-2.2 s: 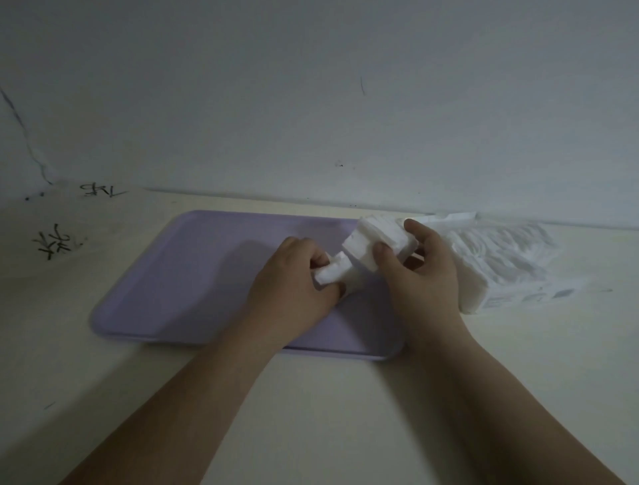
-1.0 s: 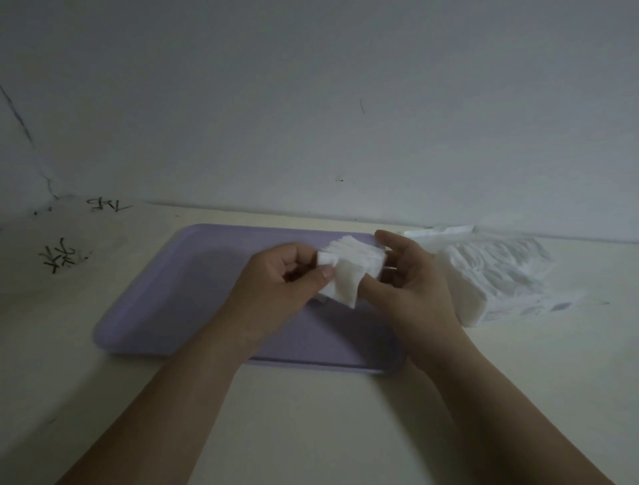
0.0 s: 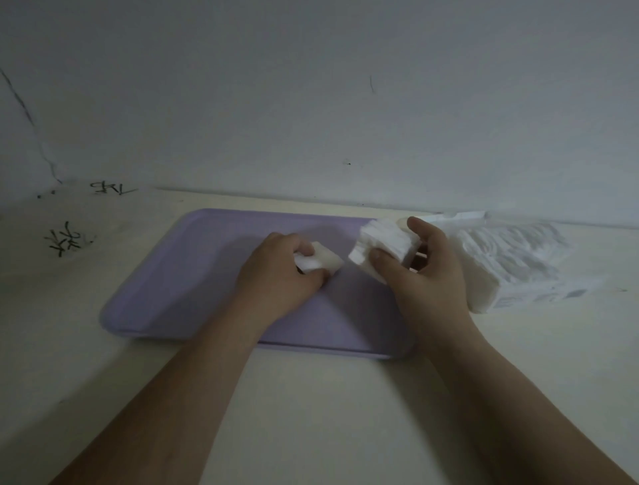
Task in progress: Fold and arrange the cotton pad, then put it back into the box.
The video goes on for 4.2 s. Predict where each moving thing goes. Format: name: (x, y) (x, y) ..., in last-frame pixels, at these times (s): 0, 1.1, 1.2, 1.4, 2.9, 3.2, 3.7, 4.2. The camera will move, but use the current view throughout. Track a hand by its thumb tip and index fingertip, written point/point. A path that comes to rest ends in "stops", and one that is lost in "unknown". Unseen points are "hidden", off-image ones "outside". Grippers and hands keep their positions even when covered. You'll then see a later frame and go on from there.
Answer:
stack of white cotton pads: (381, 246) (362, 261) (360, 259) (360, 257) (352, 257) (354, 261) (354, 257) (366, 238)
left hand: (332, 274)/(315, 254) (346, 283)/(349, 252) (345, 281)/(341, 254) (343, 274)/(346, 249) (334, 270)/(338, 239) (350, 270)/(346, 245) (342, 238)/(344, 229) (362, 218)/(354, 189)
right hand: (377, 250)/(410, 217) (377, 269)/(393, 217) (373, 269)/(390, 215) (362, 261)/(390, 215) (368, 245)/(374, 238) (369, 248)/(373, 250) (358, 251)/(369, 220) (366, 244)/(386, 204)

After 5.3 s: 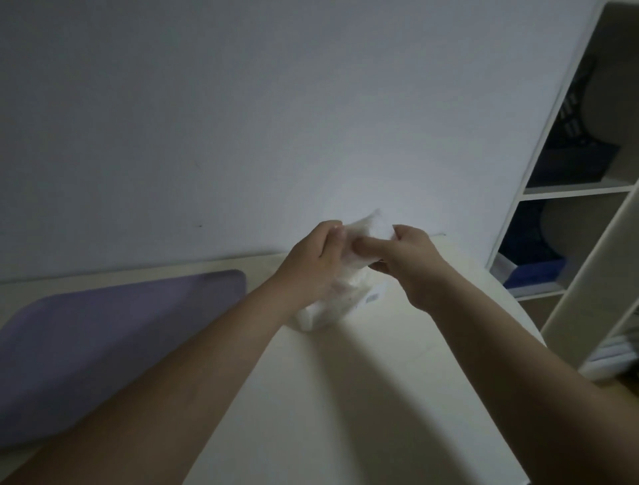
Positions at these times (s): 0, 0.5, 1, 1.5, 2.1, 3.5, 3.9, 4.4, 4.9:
stack of white cotton pads: (365, 236) (363, 250) (347, 261) (347, 269) (357, 262) (368, 243) (350, 260) (334, 261) (336, 266)
clear plastic cotton pad box: (337, 298) (330, 290) (325, 292) (324, 294) (322, 294) (316, 296) stops
left hand: (342, 232)/(348, 233) (344, 292)/(334, 298) (335, 293)/(335, 302) (337, 299)/(338, 295) (338, 299)/(338, 293) (345, 270)/(349, 271) (336, 294)/(337, 302) (332, 300)/(344, 298) (337, 301)/(341, 298)
right hand: (355, 248)/(356, 244) (353, 269)/(368, 257) (339, 284)/(356, 268) (335, 290)/(358, 281) (359, 258)/(365, 250) (356, 254)/(377, 231) (350, 274)/(349, 268) (338, 276)/(339, 247) (343, 291)/(330, 244)

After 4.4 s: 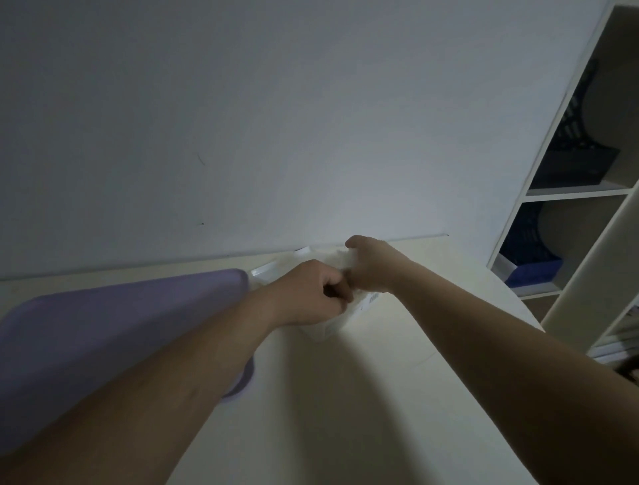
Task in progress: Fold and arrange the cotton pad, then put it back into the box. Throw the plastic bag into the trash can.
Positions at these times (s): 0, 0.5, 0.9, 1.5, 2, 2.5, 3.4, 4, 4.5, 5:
stack of white cotton pads: (343, 262) (346, 266) (350, 264) (362, 280) (362, 280) (362, 280) hidden hidden hidden hidden
clear plastic cotton pad box: (324, 298) (324, 298) (324, 298) (324, 298) (327, 294) (347, 295) (334, 288) (337, 277) stops
left hand: (341, 302)/(353, 299) (347, 302)/(350, 300) (343, 299)/(348, 299) (312, 274)/(316, 271) (302, 273)/(274, 255) (298, 277)/(302, 257) (313, 304)/(313, 272) (237, 323)/(246, 282) outside outside
right hand: (346, 276)/(346, 247) (351, 292)/(337, 244) (348, 284)/(358, 254) (377, 252)/(381, 257) (351, 278)/(357, 285) (407, 242)/(388, 256) (352, 299)/(357, 292) (245, 306)/(248, 278) (43, 360)/(55, 336) (29, 354)/(31, 348)

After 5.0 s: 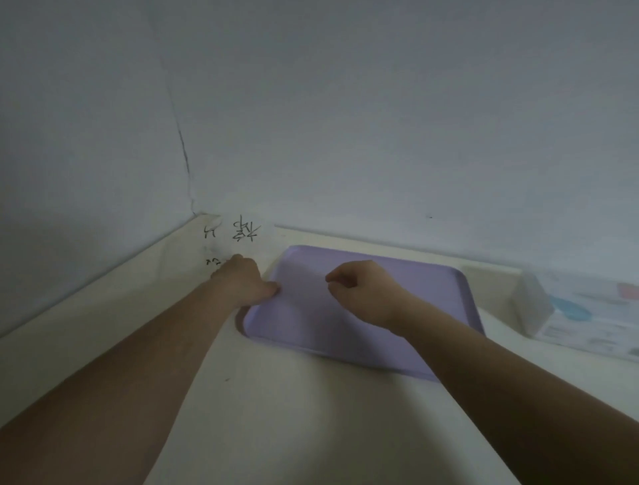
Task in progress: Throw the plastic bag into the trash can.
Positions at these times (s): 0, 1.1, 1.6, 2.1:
clear plastic bag with black writing: (230, 245) outside outside outside
left hand: (282, 287)/(249, 280) outside outside outside
right hand: (334, 285)/(329, 281) outside unknown

